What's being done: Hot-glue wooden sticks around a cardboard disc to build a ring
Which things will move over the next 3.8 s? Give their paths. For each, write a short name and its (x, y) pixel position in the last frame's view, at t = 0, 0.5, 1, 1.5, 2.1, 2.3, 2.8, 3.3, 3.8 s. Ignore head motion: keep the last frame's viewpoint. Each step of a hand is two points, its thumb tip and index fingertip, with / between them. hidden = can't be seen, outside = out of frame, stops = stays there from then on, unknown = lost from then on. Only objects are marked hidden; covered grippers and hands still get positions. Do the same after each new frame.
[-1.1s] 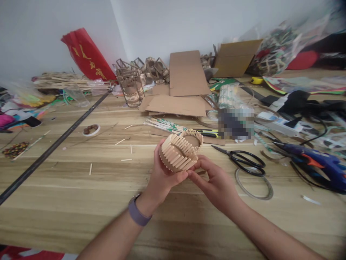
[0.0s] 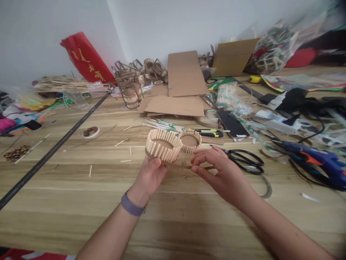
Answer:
larger cardboard disc ringed with wooden sticks: (163, 147) (171, 152) (174, 156) (176, 153) (174, 157) (174, 157) (165, 152) (154, 147) (160, 155)
left hand: (162, 158)/(164, 147) (165, 165)/(176, 150) (165, 170)/(182, 157) (163, 156)/(169, 144) (183, 178)/(168, 148) (188, 181)/(182, 155) (172, 171)/(169, 151) (149, 156)/(165, 146) (144, 167)/(172, 150)
right hand: (192, 166)/(195, 170) (192, 164)/(194, 169) (191, 166)/(192, 169) (189, 165)/(191, 170) (186, 171)/(190, 177) (186, 171)/(190, 177) (198, 161)/(190, 160) (195, 166)/(198, 168) (198, 165)/(197, 171)

